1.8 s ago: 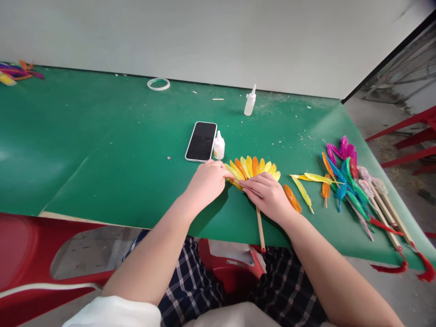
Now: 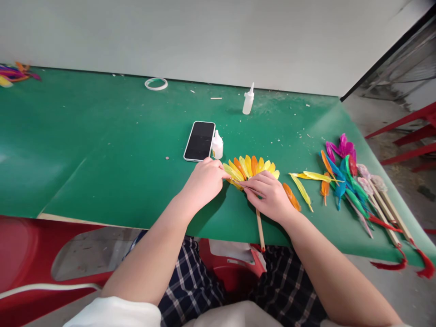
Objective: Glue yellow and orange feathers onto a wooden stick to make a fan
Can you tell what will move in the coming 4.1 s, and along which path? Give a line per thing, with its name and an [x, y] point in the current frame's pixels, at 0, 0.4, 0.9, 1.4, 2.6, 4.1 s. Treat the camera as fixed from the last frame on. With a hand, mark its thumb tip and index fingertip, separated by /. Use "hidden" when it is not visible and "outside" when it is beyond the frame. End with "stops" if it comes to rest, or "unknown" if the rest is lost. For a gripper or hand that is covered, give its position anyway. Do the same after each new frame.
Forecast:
thin metal tweezers: [249, 188] [249, 188] [250, 178] [248, 179] [250, 179] [248, 184]
left hand: [218, 175]/[232, 177] [220, 177]/[228, 178] [226, 161]/[232, 155] [226, 163]/[232, 159] [218, 174]/[230, 178] [219, 174]/[231, 175]
right hand: [248, 189]/[239, 186] [247, 189]/[238, 186] [255, 182]/[247, 171] [251, 182]/[244, 175] [253, 181]/[248, 177] [252, 185]/[243, 181]

